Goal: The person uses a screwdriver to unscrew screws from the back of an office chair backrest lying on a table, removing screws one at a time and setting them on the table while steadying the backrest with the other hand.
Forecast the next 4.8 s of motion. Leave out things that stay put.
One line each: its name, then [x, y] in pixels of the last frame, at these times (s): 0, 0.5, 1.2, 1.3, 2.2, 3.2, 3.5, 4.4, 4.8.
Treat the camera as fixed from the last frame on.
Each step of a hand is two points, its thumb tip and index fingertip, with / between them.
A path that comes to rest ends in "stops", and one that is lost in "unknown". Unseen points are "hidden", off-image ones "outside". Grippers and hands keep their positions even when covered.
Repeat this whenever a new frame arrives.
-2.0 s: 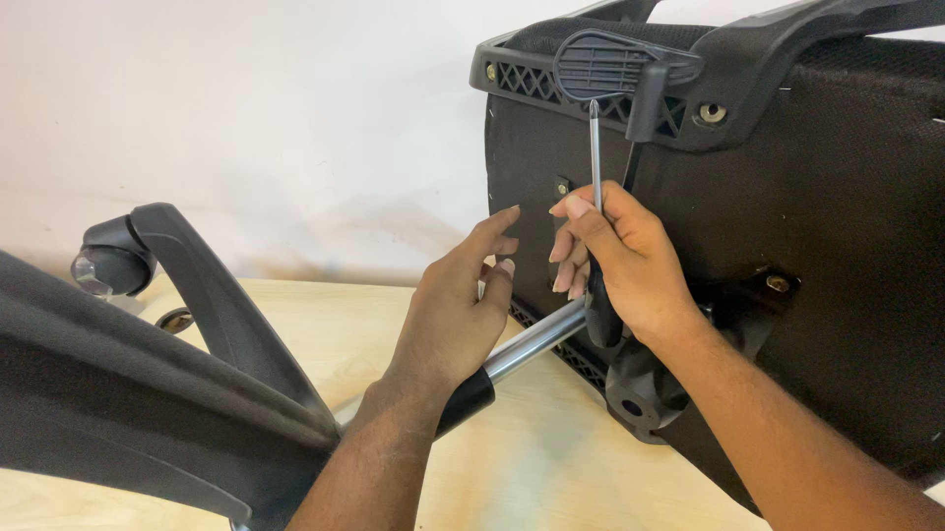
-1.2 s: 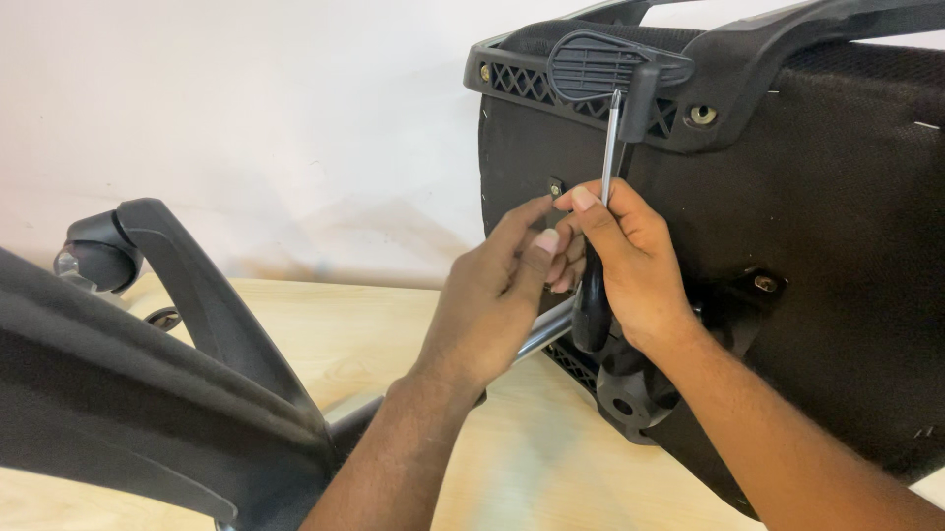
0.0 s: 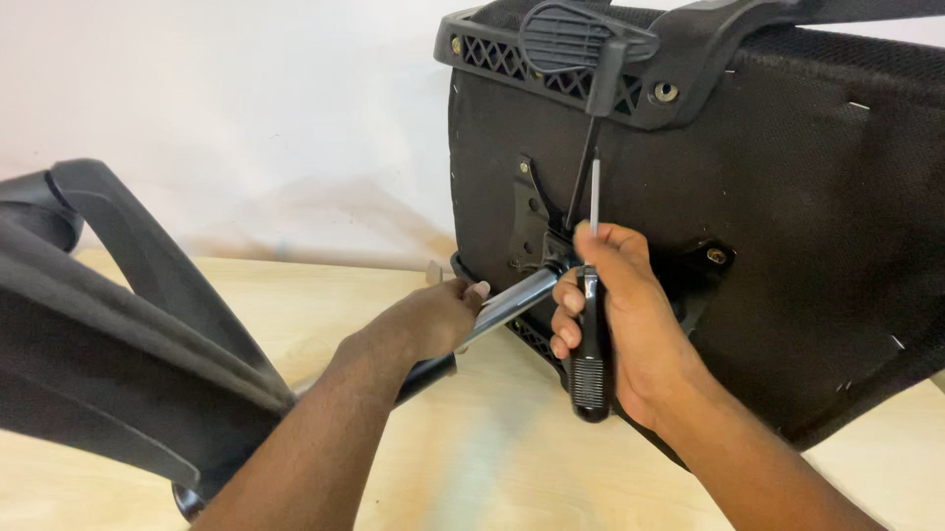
black-handled screwdriver: [591, 302] [643, 376] [629, 477] [632, 476] [631, 466] [666, 369] [665, 298] [513, 323] [82, 331]
black office chair: [554, 273] [562, 271] [562, 271] [562, 271] [562, 271] [562, 271] [558, 279] [530, 303] [517, 294]
left hand: [480, 283]/[466, 300] [697, 269]/[685, 289] [663, 339]/[670, 342] [664, 347]/[666, 344] [675, 413]/[641, 412] [684, 278]/[681, 299] [537, 297]/[496, 288] [442, 379]/[446, 319] [469, 367]/[474, 311]
right hand: [583, 232]/[579, 241] [644, 350]/[641, 321] [637, 440]/[605, 456] [644, 442]/[611, 453] [615, 451]/[607, 465] [648, 423]/[662, 380] [650, 331]/[681, 271] [456, 374]/[456, 332] outside/[157, 286]

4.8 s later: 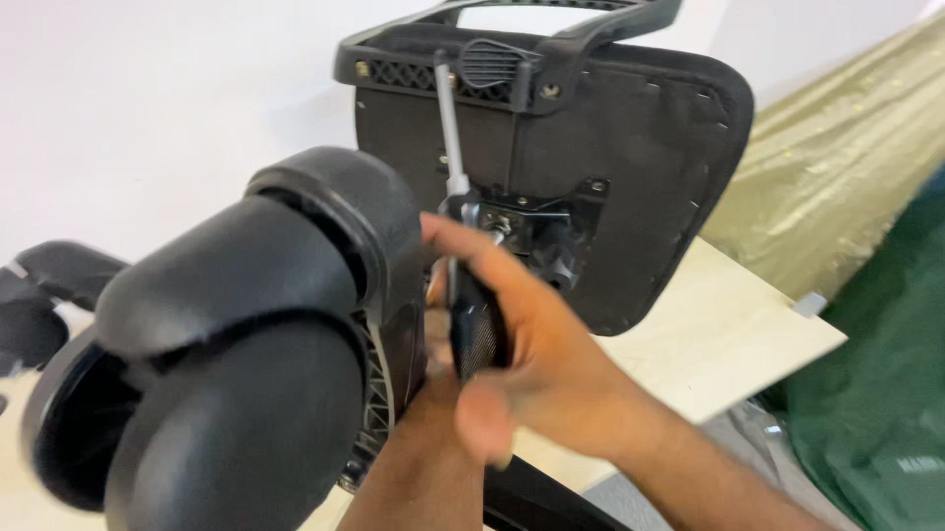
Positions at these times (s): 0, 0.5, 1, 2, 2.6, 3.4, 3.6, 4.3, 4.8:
black-handled screwdriver: [464, 229] [500, 238] [647, 283] [424, 173] [425, 155] [420, 161] [412, 151] [407, 151] [421, 159]
black office chair: [495, 233] [422, 240] [442, 223] [428, 203] [416, 193] stops
left hand: [484, 293]/[461, 262] [388, 243]/[391, 230] [365, 173]/[379, 134] [382, 171]/[413, 99] [409, 88]/[424, 100] [419, 88]/[431, 96] [416, 82]/[427, 92] [413, 88]/[424, 102] [418, 88]/[436, 105]
right hand: [421, 419]/[419, 232] [483, 399]/[485, 327] [633, 383]/[632, 359] [423, 181]/[416, 182] [417, 161]/[407, 168] [432, 180]/[412, 206] [409, 156]/[388, 180] [415, 152]/[382, 171] [416, 147]/[401, 177]

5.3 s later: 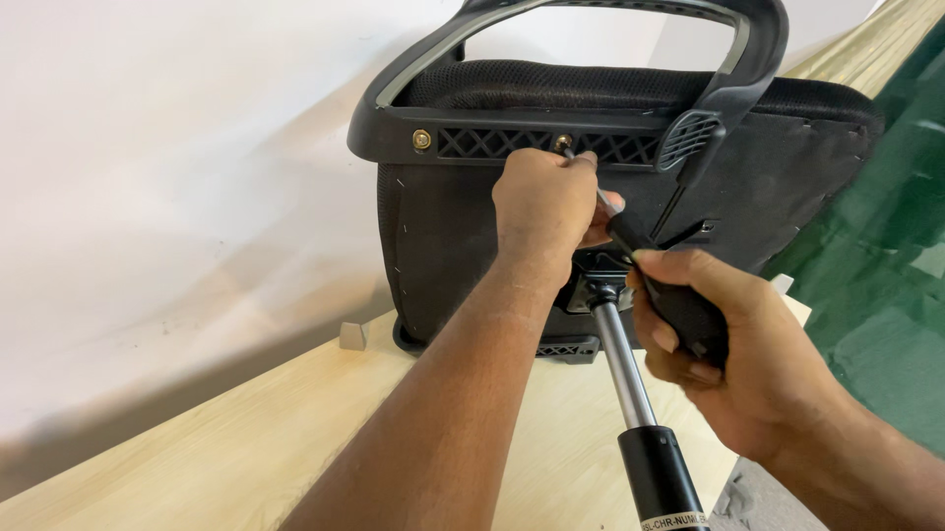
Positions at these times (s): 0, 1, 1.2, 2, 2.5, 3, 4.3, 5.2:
black-handled screwdriver: [639, 251] [634, 251] [645, 249] [628, 246] [616, 241] [614, 239] [602, 260] [614, 251]
left hand: [595, 160]/[602, 184] [583, 159]/[601, 182] [553, 148]/[553, 165] [519, 183]/[533, 69] [524, 185]/[537, 74] [516, 179]/[533, 74] [514, 178]/[531, 68] [513, 178]/[537, 55]
right hand: [654, 254]/[646, 297] [664, 242]/[621, 268] [671, 249]/[640, 273] [636, 233]/[616, 268] [644, 242]/[589, 261] [628, 225]/[591, 241] [610, 257]/[591, 259] [609, 284]/[633, 247]

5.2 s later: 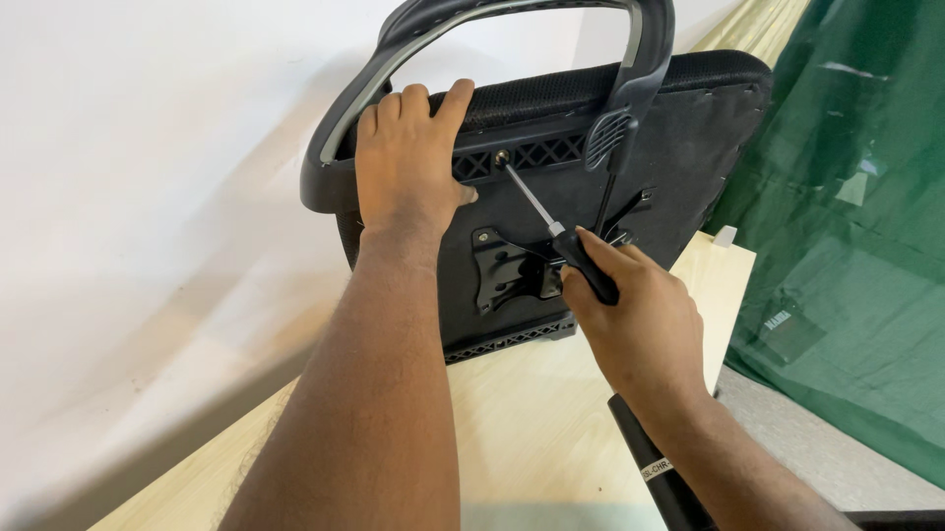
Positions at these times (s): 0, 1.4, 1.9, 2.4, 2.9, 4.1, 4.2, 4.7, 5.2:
black-handled screwdriver: [570, 248] [557, 258] [565, 257] [569, 244] [549, 264] [565, 257] [567, 255] [562, 265] [559, 256]
left hand: [467, 196]/[462, 85] [436, 187]/[454, 86] [435, 181]/[455, 84] [430, 181]/[452, 83] [443, 189]/[453, 86] [436, 188]/[456, 89] [430, 187]/[457, 87] [439, 189]/[455, 88] [441, 191]/[456, 88]
right hand: [571, 279]/[585, 239] [575, 250]/[540, 254] [600, 257]/[546, 279] [575, 260]/[571, 259] [534, 291]/[561, 241] [600, 265]/[546, 266] [609, 261]/[548, 271] [580, 265]/[569, 248] [564, 304]/[575, 271]

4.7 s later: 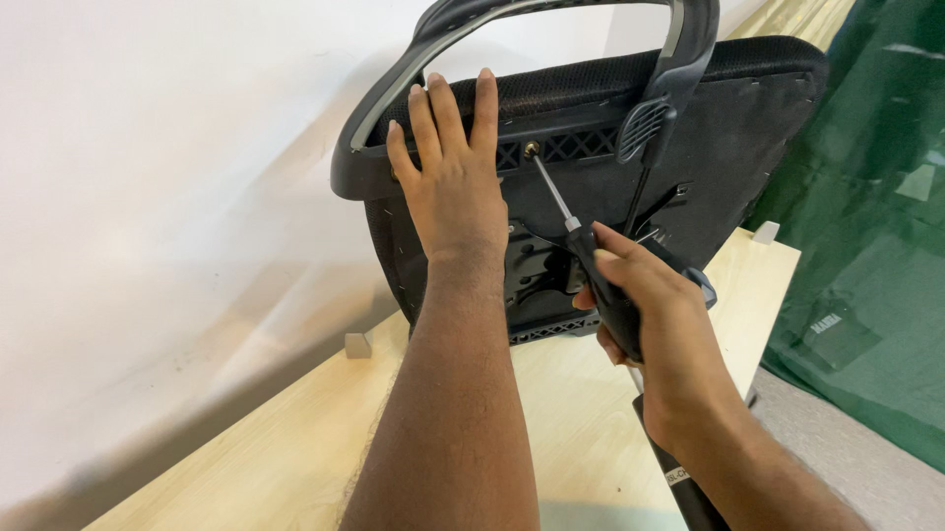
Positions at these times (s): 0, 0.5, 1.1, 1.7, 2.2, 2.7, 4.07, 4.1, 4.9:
black-handled screwdriver: [591, 258] [588, 250] [578, 260] [583, 255] [600, 241] [612, 239] [616, 239] [617, 236] [603, 236]
left hand: [467, 178]/[487, 74] [468, 180]/[487, 74] [473, 189]/[486, 74] [469, 178]/[487, 74] [464, 177]/[487, 75] [463, 182]/[486, 76] [455, 180]/[487, 78] [454, 180]/[487, 78] [514, 170]/[492, 155]
right hand: [610, 260]/[599, 242] [592, 299]/[604, 265] [617, 282]/[576, 301] [635, 288]/[595, 293] [601, 283]/[612, 255] [619, 267]/[634, 243] [638, 278]/[651, 245] [628, 282]/[651, 243] [601, 278]/[616, 253]

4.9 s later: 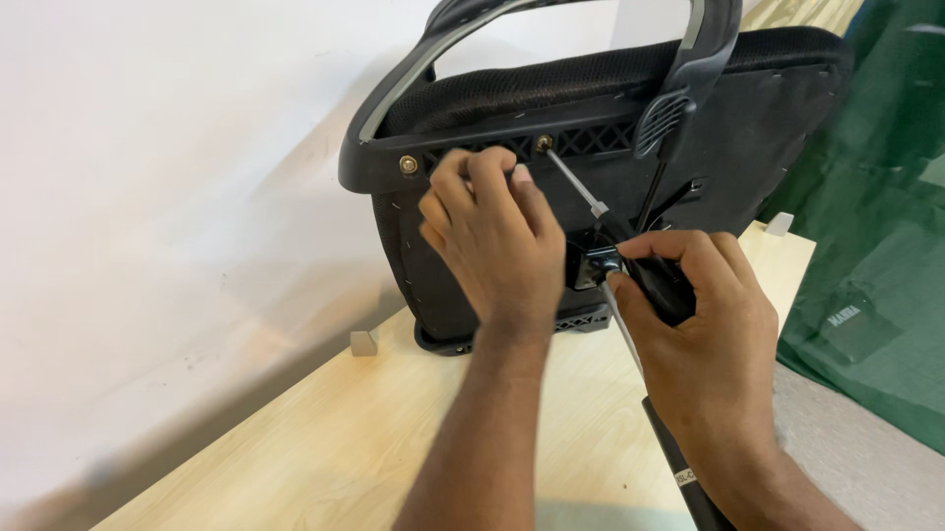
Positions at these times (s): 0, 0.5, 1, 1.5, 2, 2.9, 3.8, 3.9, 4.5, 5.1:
black-handled screwdriver: [620, 236] [608, 267] [633, 242] [623, 247] [609, 263] [610, 267] [653, 231] [642, 240] [618, 257] [620, 253]
left hand: [529, 166]/[507, 150] [566, 158]/[599, 184] [565, 158]/[591, 172] [556, 156]/[590, 164] [566, 162]/[589, 169] [565, 162]/[588, 170] [570, 147]/[590, 174] [574, 147]/[591, 165] [561, 149]/[581, 166] [568, 152]/[585, 178]
right hand: [617, 279]/[633, 254] [672, 269]/[633, 293] [624, 286]/[655, 266] [643, 284]/[657, 283] [676, 302]/[644, 303] [656, 295]/[609, 310] [668, 288]/[703, 248] [645, 283]/[669, 253] [610, 318]/[644, 262] [614, 304]/[650, 277]

